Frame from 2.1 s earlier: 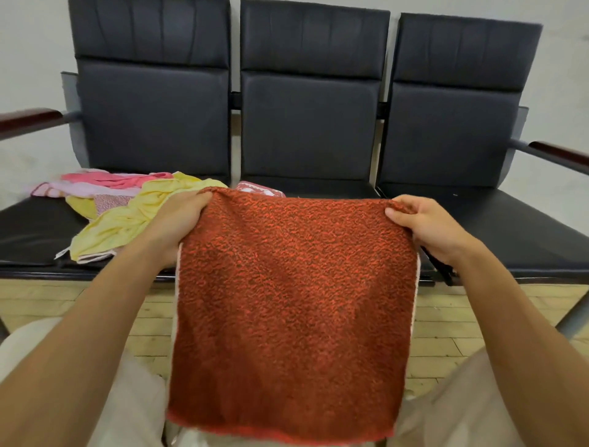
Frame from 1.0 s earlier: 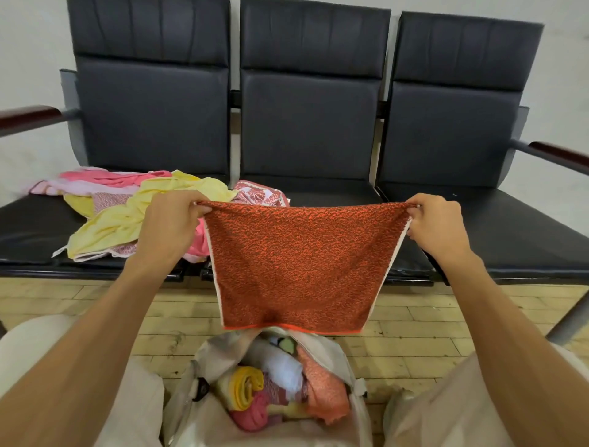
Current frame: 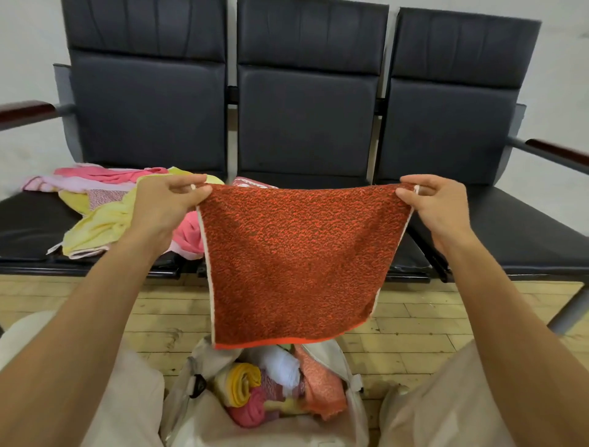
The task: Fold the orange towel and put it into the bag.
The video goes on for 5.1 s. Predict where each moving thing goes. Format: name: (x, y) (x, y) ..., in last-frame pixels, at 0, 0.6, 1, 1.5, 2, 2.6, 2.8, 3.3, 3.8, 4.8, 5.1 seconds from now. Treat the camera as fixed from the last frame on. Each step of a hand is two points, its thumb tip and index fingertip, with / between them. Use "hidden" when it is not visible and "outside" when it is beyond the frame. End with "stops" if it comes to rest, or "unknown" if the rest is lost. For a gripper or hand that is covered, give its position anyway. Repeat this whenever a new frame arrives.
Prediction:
orange patterned towel: (296, 261) (287, 250) (285, 252) (300, 257) (290, 248) (300, 260) (299, 252) (297, 240) (300, 244) (280, 249) (296, 251)
left hand: (207, 188)/(204, 174) (198, 172)/(201, 163) (183, 171)/(190, 160) (215, 186)/(220, 188) (236, 178)/(244, 177) (242, 256)/(247, 249) (243, 255)/(250, 244) (242, 213)/(244, 211) (245, 246)/(240, 250) (215, 223)/(217, 228) (246, 205)/(245, 205)
right hand: (397, 191)/(399, 180) (395, 190)/(398, 188) (411, 181)/(404, 180) (400, 182)/(391, 192) (367, 188)/(360, 193) (356, 254)/(348, 252) (350, 247)/(341, 242) (364, 223)/(350, 219) (371, 252)/(365, 250) (337, 243)/(346, 248) (344, 239)/(343, 247)

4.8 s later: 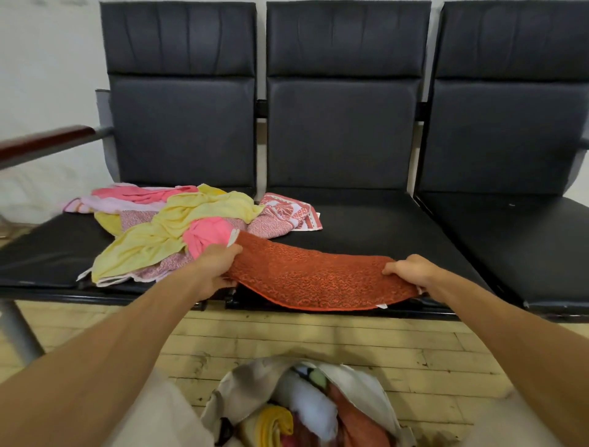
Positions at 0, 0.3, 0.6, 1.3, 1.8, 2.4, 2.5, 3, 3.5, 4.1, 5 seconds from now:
orange patterned towel: (315, 278) (333, 281) (355, 283) (361, 276) (341, 264) (346, 354) (355, 344) (349, 295) (367, 316) (376, 297) (364, 296)
left hand: (243, 249)/(246, 255) (276, 230)/(276, 231) (364, 237)/(367, 240) (336, 265)/(353, 269) (314, 246)/(323, 230) (338, 338)/(321, 312) (345, 325)/(326, 307) (316, 260)/(319, 254) (324, 257)/(331, 251) (312, 256)/(332, 239) (315, 261)/(327, 248)
right hand: (380, 271)/(392, 277) (389, 267)/(388, 276) (399, 279)/(391, 282) (368, 256)/(378, 273) (360, 254)/(356, 243) (361, 311)/(340, 302) (373, 305)/(357, 293) (397, 261)/(385, 246) (399, 255)/(389, 253) (409, 256)/(403, 239) (410, 236)/(395, 219)

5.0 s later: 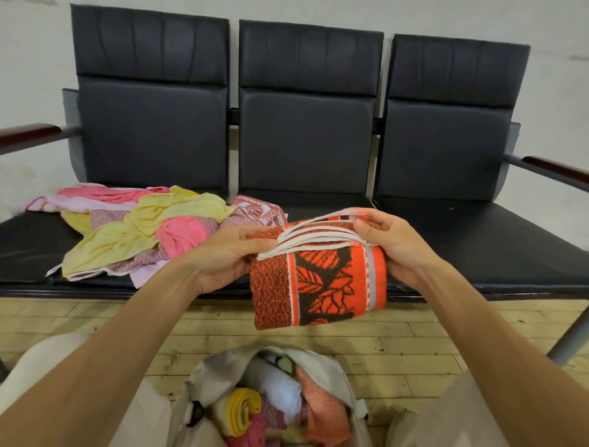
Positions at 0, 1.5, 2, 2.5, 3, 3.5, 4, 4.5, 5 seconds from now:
orange patterned towel: (318, 275) (312, 293) (296, 324) (286, 329) (294, 321) (301, 319) (301, 320) (298, 321) (306, 326)
left hand: (278, 247)/(288, 237) (280, 269)/(294, 258) (303, 318)/(300, 313) (286, 321)/(290, 316) (293, 332)/(292, 320) (286, 338)/(297, 325) (282, 333)/(295, 315) (301, 356)/(305, 346) (283, 355)/(287, 331)
right hand: (352, 225)/(342, 213) (324, 278)/(320, 263) (301, 301)/(296, 289) (300, 310)/(302, 301) (312, 318)/(310, 298) (318, 325)/(315, 300) (319, 333)/(316, 319) (309, 316)/(307, 292) (333, 355)/(321, 327)

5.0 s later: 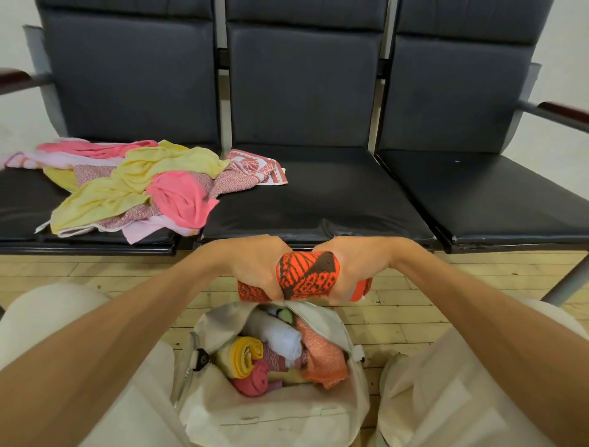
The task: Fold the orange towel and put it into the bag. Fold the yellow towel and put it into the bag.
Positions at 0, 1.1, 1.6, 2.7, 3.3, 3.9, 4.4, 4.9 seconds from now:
orange patterned towel: (306, 276) (314, 351) (301, 334) (301, 318) (306, 323) stops
pale yellow towel: (127, 181) (127, 181) (127, 181) (127, 181) (127, 181) (130, 181) (115, 162) (176, 182)
left hand: (282, 304)/(286, 281) (298, 352)/(295, 333) (283, 300)/(280, 299) (286, 302)/(296, 287) (172, 226)/(185, 224) (79, 229)/(91, 235) (27, 152)/(38, 151) (128, 162)/(137, 168)
right hand: (332, 303)/(321, 277) (329, 360)/(328, 349) (314, 345)/(319, 342) (321, 330)/(316, 308) (246, 214)/(241, 208) (161, 213)/(158, 210) (137, 187)/(138, 195) (151, 170)/(150, 166)

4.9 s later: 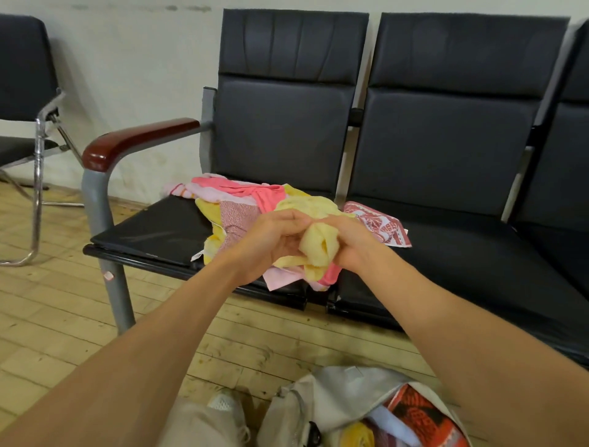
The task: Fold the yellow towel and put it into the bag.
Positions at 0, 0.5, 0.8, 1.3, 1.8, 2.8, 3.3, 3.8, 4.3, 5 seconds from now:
pale yellow towel: (315, 235) (453, 241) (467, 304) (463, 317) (434, 328) (416, 330) (431, 362) (460, 332) (424, 326) (446, 321)
left hand: (307, 222)/(315, 229) (395, 227)/(391, 242) (449, 295)/(442, 289) (472, 304)/(469, 304) (453, 319)/(463, 317) (400, 304)/(400, 298) (454, 319)/(451, 328) (445, 305)/(434, 293) (428, 233)/(439, 241) (383, 222)/(375, 235)
right hand: (311, 227)/(306, 221) (539, 216)/(515, 195) (549, 293)/(527, 279) (537, 329)/(532, 331) (481, 324)/(494, 316) (492, 313)/(485, 299) (491, 332)/(482, 337) (580, 252)/(556, 246) (576, 262)/(556, 255) outside

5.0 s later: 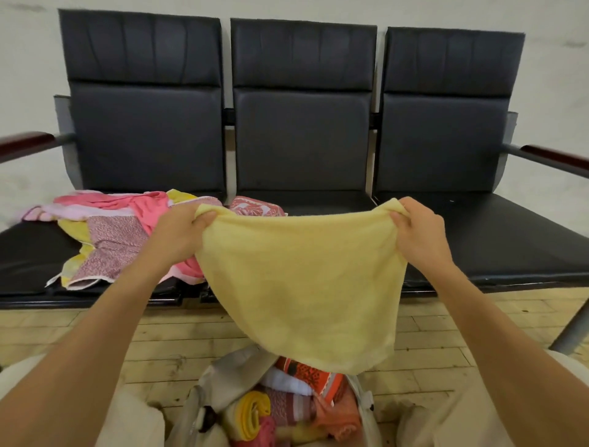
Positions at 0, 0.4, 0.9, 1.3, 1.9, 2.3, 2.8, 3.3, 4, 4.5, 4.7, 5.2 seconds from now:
pale yellow towel: (306, 281) (308, 282) (312, 287) (311, 282) (305, 280) (297, 289) (300, 275) (304, 285) (296, 278) (301, 257) (300, 257) (291, 254)
left hand: (211, 207)/(211, 220) (221, 212)/(214, 213) (217, 223)/(225, 225) (213, 206)/(214, 211) (200, 203)/(202, 202) (218, 210)/(221, 203) (203, 192)/(214, 194) (209, 187)/(212, 181) (193, 189)/(197, 188) (196, 168)/(197, 176) (212, 167)/(213, 174) (239, 187)/(240, 193)
right hand: (397, 209)/(390, 215) (384, 214)/(382, 208) (402, 213)/(392, 209) (397, 208)/(395, 202) (394, 211)/(390, 209) (390, 224)/(391, 209) (400, 199)/(400, 199) (409, 190)/(406, 185) (398, 205)/(394, 201) (394, 186)/(398, 178) (381, 199)/(384, 182) (359, 180)/(354, 186)

